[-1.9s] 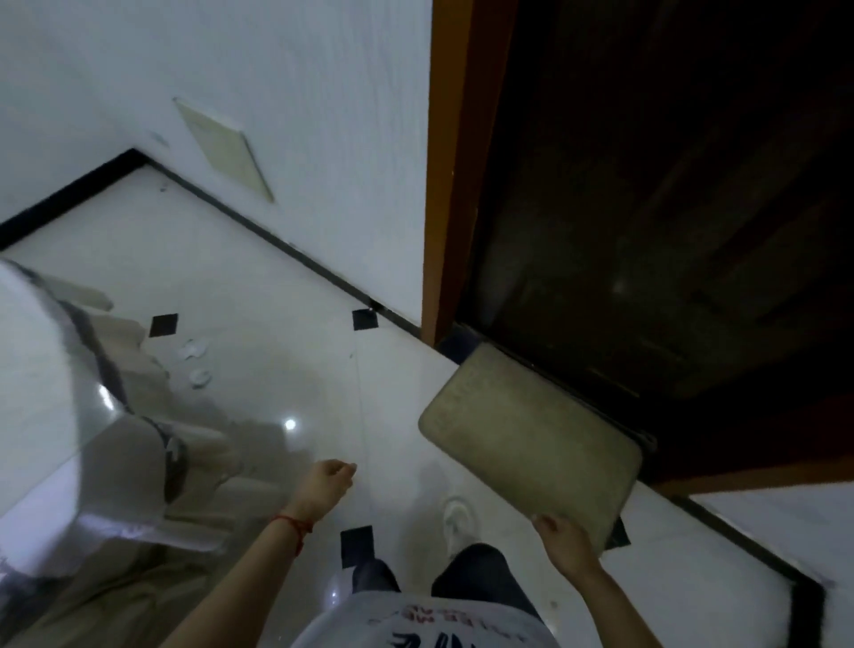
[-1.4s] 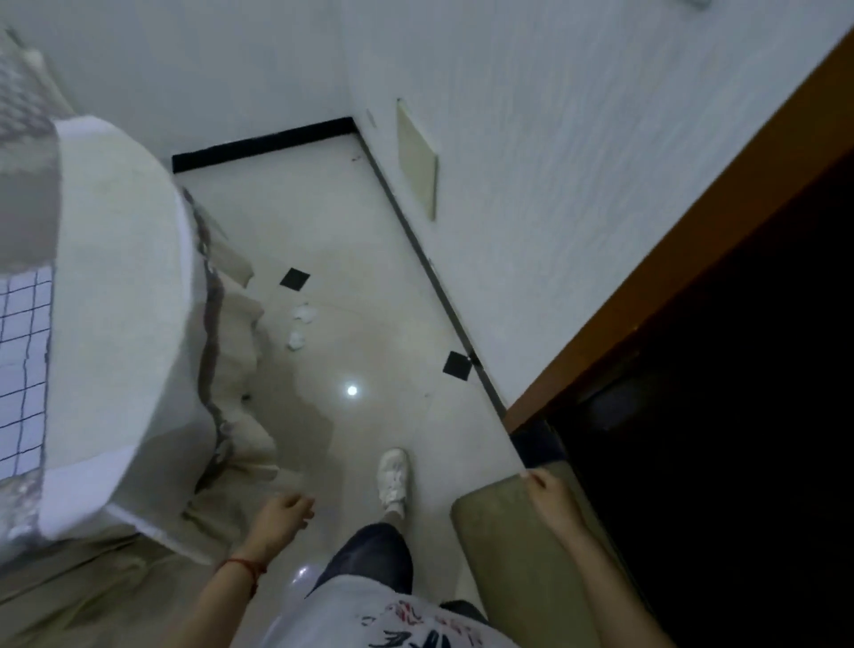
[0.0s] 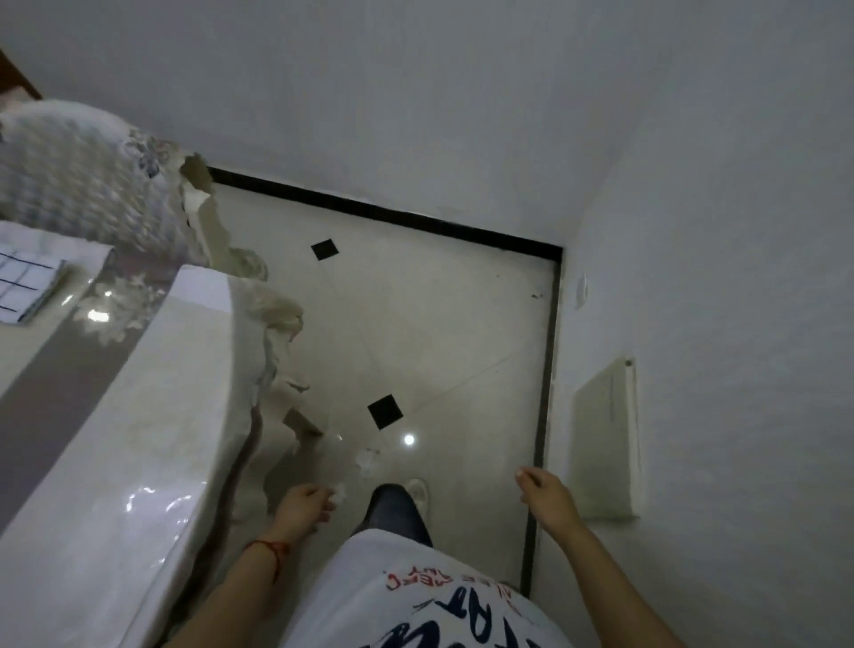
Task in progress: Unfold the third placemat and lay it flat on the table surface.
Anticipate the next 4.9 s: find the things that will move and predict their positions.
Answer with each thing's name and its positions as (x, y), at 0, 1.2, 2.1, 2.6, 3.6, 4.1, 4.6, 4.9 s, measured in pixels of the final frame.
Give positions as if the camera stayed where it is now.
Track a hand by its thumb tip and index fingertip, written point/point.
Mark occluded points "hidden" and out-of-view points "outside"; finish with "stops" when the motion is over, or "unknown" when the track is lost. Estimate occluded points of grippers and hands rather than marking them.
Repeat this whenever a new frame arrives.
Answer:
white placemat with black grid: (24, 283) (24, 283) (24, 283) (24, 283) (24, 283) (11, 286) outside outside
left hand: (330, 491)/(335, 504) (334, 283)/(341, 284) (248, 207)/(256, 204) (236, 192)/(239, 192) (40, 233)/(43, 252) (30, 265)/(53, 290) outside/(9, 274) outside
right hand: (518, 476)/(512, 483) (429, 191)/(428, 200) (276, 132)/(280, 142) (162, 116)/(166, 131) outside outside outside outside

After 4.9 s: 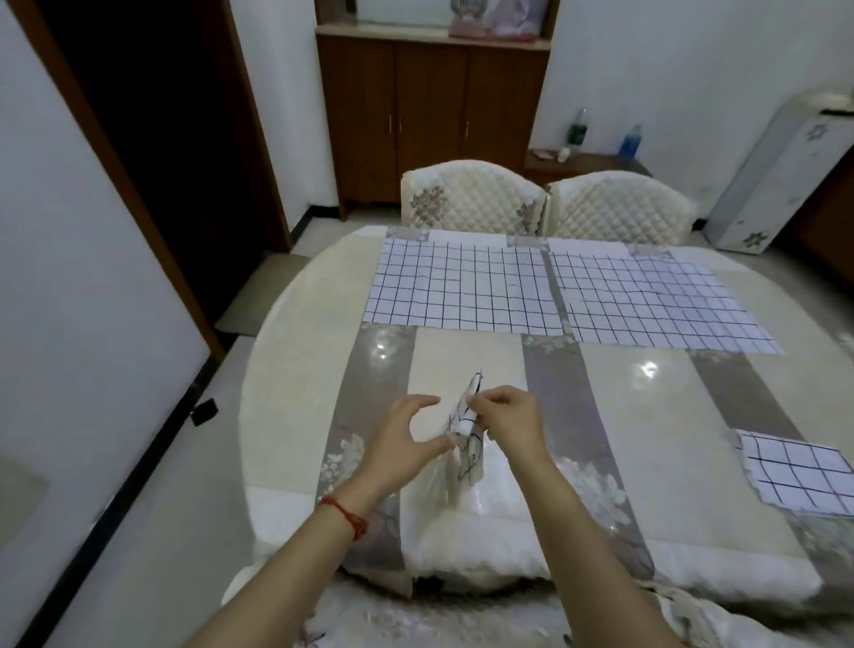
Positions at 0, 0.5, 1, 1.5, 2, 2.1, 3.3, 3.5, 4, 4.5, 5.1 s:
white placemat with black grid: (467, 428) (433, 424) (432, 411) (414, 403) (401, 407) (395, 409) (358, 410) (376, 402) (395, 383) (428, 375) (445, 344)
left hand: (455, 432)/(440, 394) (422, 371)/(416, 404) (439, 338)/(449, 347) (423, 343)/(433, 342) (375, 326)/(374, 335) (363, 322)/(363, 329) (386, 280)/(385, 291) (381, 259)/(381, 270) (352, 237)/(359, 239) (410, 293)/(401, 219) (429, 191)/(438, 195)
right hand: (467, 399)/(471, 403) (465, 402)/(465, 410) (433, 373)/(435, 357) (412, 372)/(400, 354) (454, 362)/(478, 392) (462, 352)/(486, 378) (442, 313)/(442, 305) (409, 336)/(417, 319) (432, 339)/(422, 323) (456, 287)/(449, 302) (492, 343)/(496, 344)

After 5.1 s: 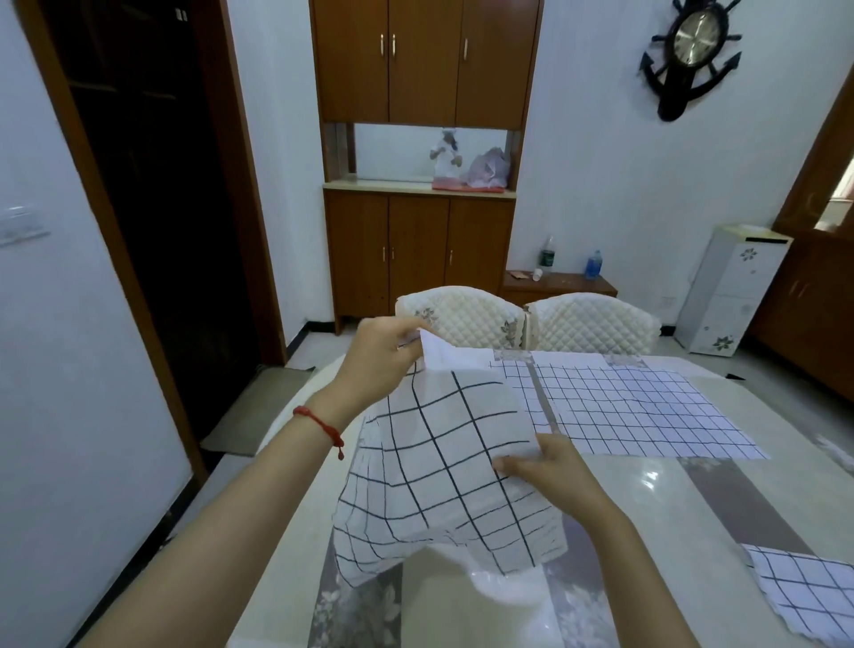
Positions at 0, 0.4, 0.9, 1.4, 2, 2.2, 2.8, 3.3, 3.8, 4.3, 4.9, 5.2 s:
white placemat with black grid: (447, 465) (440, 451) (449, 447) (457, 499) (463, 555) (463, 551) (461, 543) (461, 552) stops
left hand: (428, 334)/(435, 336) (391, 300)/(389, 314) (326, 334)/(323, 334) (332, 423)/(316, 432) (349, 487)/(337, 497) (352, 483)/(342, 493) (356, 472)/(352, 488) (447, 501)/(438, 495) (446, 513)/(433, 498) (446, 513)/(433, 499) (494, 511)/(483, 486) (420, 484)/(400, 462)
right hand: (488, 462)/(492, 462) (522, 503)/(530, 511) (583, 409)/(597, 422) (544, 391)/(556, 402) (533, 473)/(541, 478) (533, 467)/(537, 477) (533, 467)/(537, 469) (453, 489)/(453, 483) (497, 483)/(509, 472) (534, 530)/(545, 507) stops

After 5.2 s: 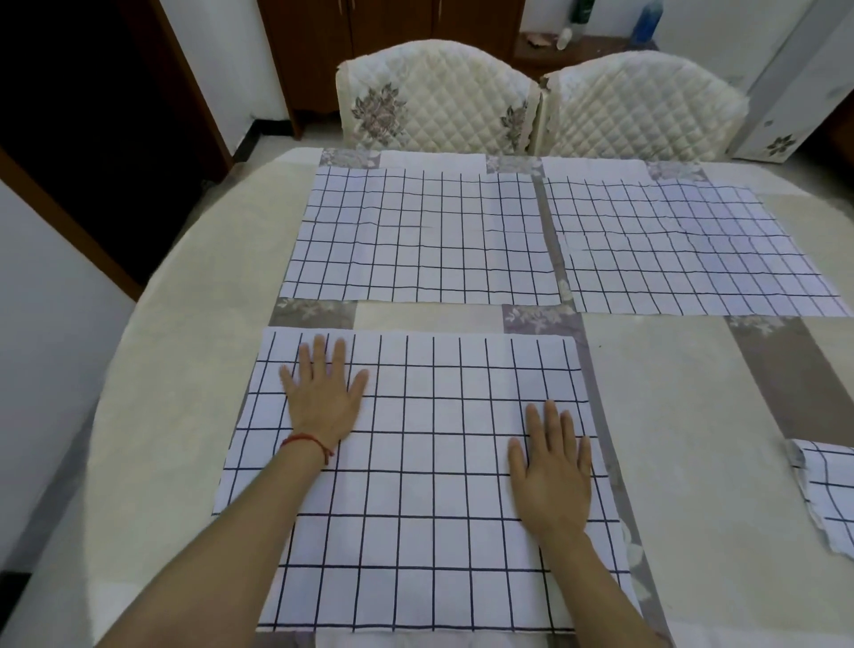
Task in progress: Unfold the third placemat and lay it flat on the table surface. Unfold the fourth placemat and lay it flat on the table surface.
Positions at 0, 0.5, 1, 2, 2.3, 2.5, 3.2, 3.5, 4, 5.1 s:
white placemat with black grid: (826, 492) (826, 492) (826, 492) (826, 492) (826, 492) (826, 492) (826, 492) (826, 492) (826, 492) outside
left hand: (361, 368)/(334, 336) (386, 455)/(362, 405) (378, 478)/(367, 428) outside outside outside outside outside outside outside
right hand: (516, 438)/(533, 403) (517, 444)/(537, 402) (532, 481)/(541, 448) outside unknown

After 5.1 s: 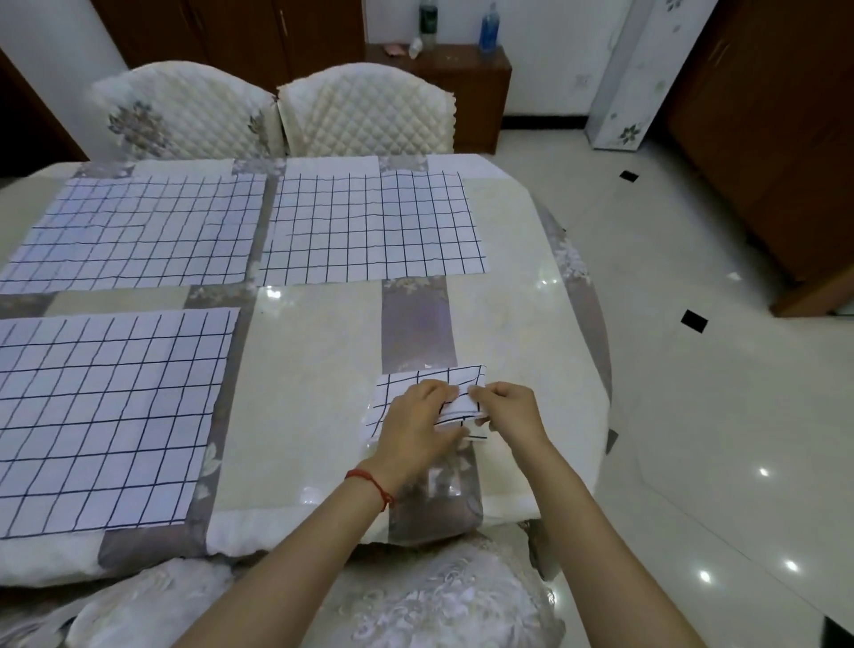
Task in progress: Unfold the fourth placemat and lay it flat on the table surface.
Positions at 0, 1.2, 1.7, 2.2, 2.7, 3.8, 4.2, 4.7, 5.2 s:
white placemat with black grid: (427, 404) (431, 394) (441, 375) (419, 371) (409, 364) (439, 355) (410, 352) (465, 389) (448, 384)
left hand: (461, 419)/(456, 383) (363, 339)/(338, 312) (434, 358)/(431, 357) (395, 339)/(403, 345) (384, 334)/(392, 337) (422, 294)/(400, 323) (365, 261)/(356, 297) (412, 280)/(395, 248) (442, 270)/(440, 248)
right hand: (470, 387)/(473, 404) (455, 328)/(466, 344) (436, 329)/(441, 346) (426, 349)/(414, 353) (419, 374)/(408, 372) (490, 335)/(496, 332) (520, 342)/(526, 348) (486, 272)/(529, 305) (442, 281)/(435, 261)

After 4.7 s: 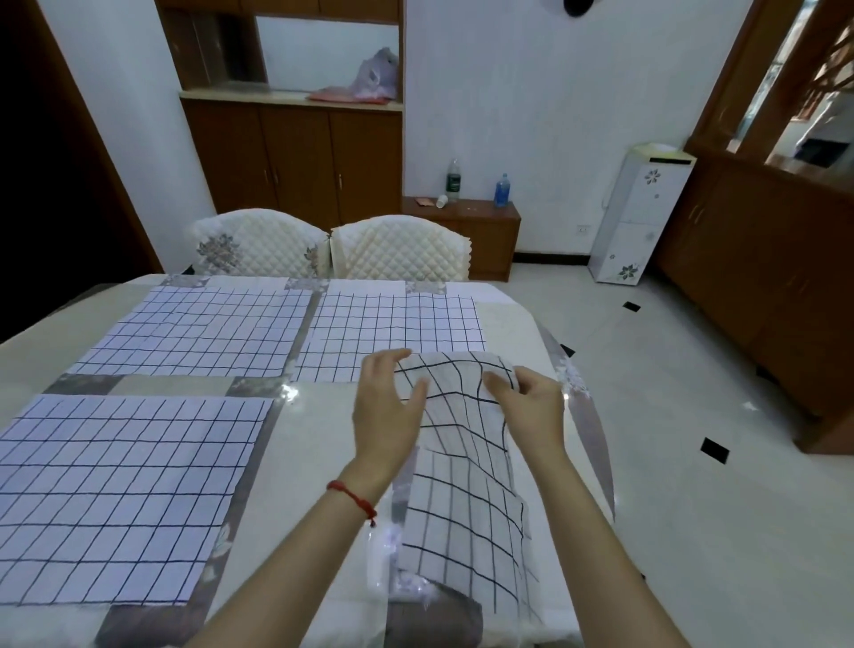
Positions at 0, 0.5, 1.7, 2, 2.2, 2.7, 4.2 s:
white placemat with black grid: (464, 474) (449, 467) (446, 476) (435, 452) (425, 449) (439, 492) (434, 376)
left hand: (424, 376)/(414, 351) (447, 369)/(447, 353) (429, 375)/(441, 387) (358, 375)/(362, 385) (310, 372)/(308, 391) (489, 402)/(473, 360) (463, 207)/(479, 221)
right hand: (483, 373)/(515, 400) (447, 377)/(443, 362) (450, 387)/(441, 385) (501, 363)/(495, 370) (536, 348)/(527, 355) (486, 356)/(477, 359) (482, 341)/(500, 309)

